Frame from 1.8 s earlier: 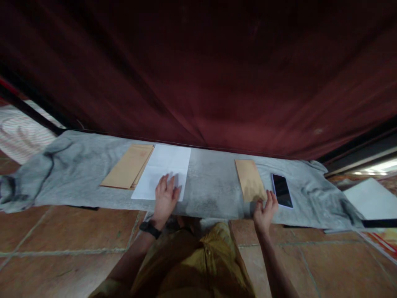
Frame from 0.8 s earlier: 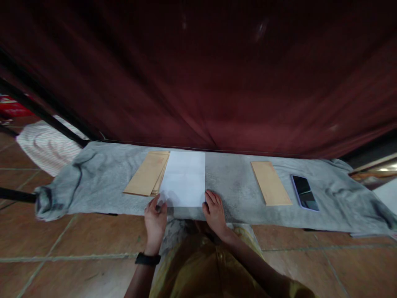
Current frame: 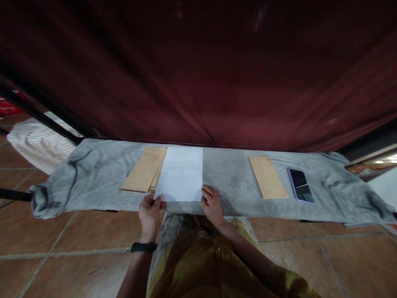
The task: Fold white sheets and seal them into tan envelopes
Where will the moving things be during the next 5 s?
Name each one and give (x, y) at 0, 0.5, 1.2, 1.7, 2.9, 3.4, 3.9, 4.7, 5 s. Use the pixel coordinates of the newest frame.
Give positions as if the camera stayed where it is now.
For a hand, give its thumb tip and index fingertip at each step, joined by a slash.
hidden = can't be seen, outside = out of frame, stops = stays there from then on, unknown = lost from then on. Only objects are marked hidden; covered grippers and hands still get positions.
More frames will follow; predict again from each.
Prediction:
left hand: (162, 197)/(157, 195) (159, 195)/(159, 199) (192, 203)/(184, 191) (196, 202)/(189, 192) (189, 195)/(190, 196) (186, 194)/(187, 196) (189, 197)/(190, 198) (193, 198)/(186, 186) (192, 197)/(187, 187)
right hand: (205, 200)/(199, 191) (205, 201)/(199, 191) (206, 201)/(198, 193) (205, 201)/(197, 193) (198, 188)/(194, 193) unknown

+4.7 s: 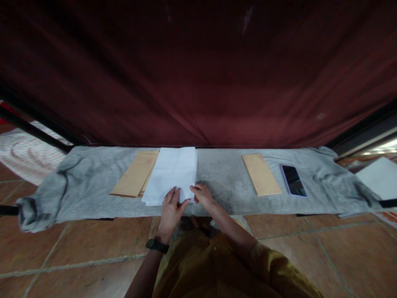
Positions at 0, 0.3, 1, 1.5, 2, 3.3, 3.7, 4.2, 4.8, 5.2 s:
white paper sheet: (173, 174) (173, 174) (174, 174) (175, 174) (190, 176) (215, 185) (221, 176) (225, 152) (223, 181) (224, 180)
left hand: (188, 200)/(181, 189) (188, 199)/(182, 189) (177, 194)/(180, 193) (175, 193)/(177, 193) (201, 207)/(206, 202) (200, 180)/(194, 173) (201, 177)/(205, 166) (202, 170)/(208, 162) (201, 194)/(209, 189) (201, 194)/(210, 188)
right hand: (190, 188)/(191, 194) (191, 189)/(190, 192) (193, 188)/(194, 184) (191, 189)/(191, 195) (212, 175)/(203, 179) (232, 181)/(232, 182) (239, 176)/(239, 172) (248, 170)/(246, 165) (246, 195)/(240, 188) (246, 189)/(242, 185)

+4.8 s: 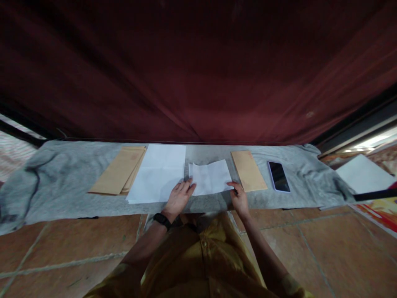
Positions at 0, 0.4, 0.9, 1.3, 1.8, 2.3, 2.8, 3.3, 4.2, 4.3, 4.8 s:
left hand: (187, 192)/(196, 186) (187, 192)/(197, 185) (186, 191)/(197, 180) (185, 190)/(196, 179) (185, 188)/(194, 176) (207, 190)/(210, 180) (202, 192)/(206, 180) (201, 191)/(197, 179) (206, 179)/(207, 169) (206, 179)/(206, 169) (204, 181)/(202, 169)
right hand: (233, 192)/(227, 185) (232, 185)/(229, 182) (230, 185)/(227, 180) (230, 186)/(226, 181) (227, 185)/(222, 180) (221, 183)/(217, 176) (202, 191)/(204, 178) (211, 191)/(216, 178) (209, 179)/(210, 170) (210, 180)/(211, 170) (217, 181)/(219, 171)

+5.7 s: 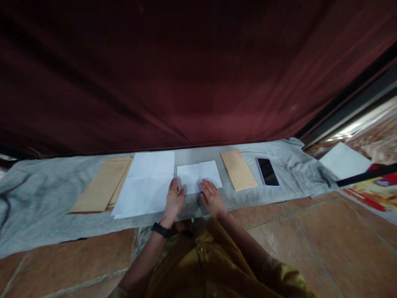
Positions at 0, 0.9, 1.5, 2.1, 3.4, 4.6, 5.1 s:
white paper sheet: (198, 176) (209, 176) (211, 181) (197, 182) stops
right hand: (203, 195)/(200, 183) (214, 190)/(212, 194) (221, 193)/(225, 184) (212, 188)/(216, 177) (196, 200)/(195, 187) (211, 205)/(211, 192) (206, 193)/(205, 184)

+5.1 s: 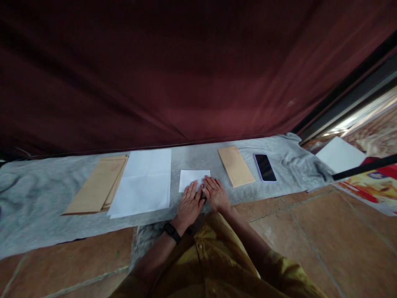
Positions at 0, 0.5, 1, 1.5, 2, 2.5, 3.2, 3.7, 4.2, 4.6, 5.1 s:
white paper sheet: (195, 180) (195, 181) (195, 181) (195, 180) (202, 169) (203, 176) (197, 185) stops
left hand: (202, 200)/(202, 187) (202, 203)/(205, 190) (202, 203)/(203, 189) (204, 203)/(204, 190) (205, 202)/(207, 188) (197, 184)/(201, 181) (188, 185)/(190, 180) (187, 184)/(184, 172) (199, 195)/(200, 183) (204, 205)/(201, 190) (203, 208)/(200, 191)
right hand: (204, 190)/(202, 181) (206, 180)/(206, 171) (210, 182)/(209, 177) (208, 183)/(206, 184) (214, 176)/(210, 177) (201, 192)/(196, 182) (206, 186)/(202, 179) (205, 186)/(206, 176) (206, 186)/(207, 176) (200, 191)/(199, 181) (205, 190)/(204, 180)

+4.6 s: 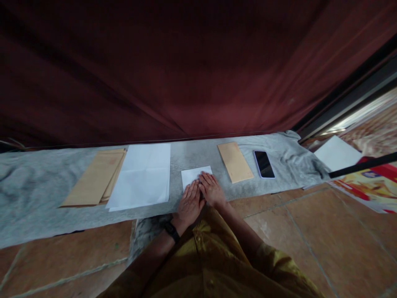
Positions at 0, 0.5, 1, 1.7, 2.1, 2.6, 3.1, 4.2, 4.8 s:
left hand: (202, 199)/(200, 185) (202, 202)/(199, 186) (195, 203)/(191, 186) (193, 183)/(192, 172) (193, 184)/(188, 172) (189, 185)/(186, 173) (188, 195)/(193, 182) (194, 207)/(191, 192) (194, 206)/(190, 192)
right hand: (199, 186)/(198, 177) (204, 185)/(203, 175) (211, 185)/(210, 174) (196, 183)/(194, 174) (201, 182)/(203, 171) (206, 181)/(208, 170) (208, 182)/(209, 171) (207, 199)/(206, 185) (199, 186)/(198, 175)

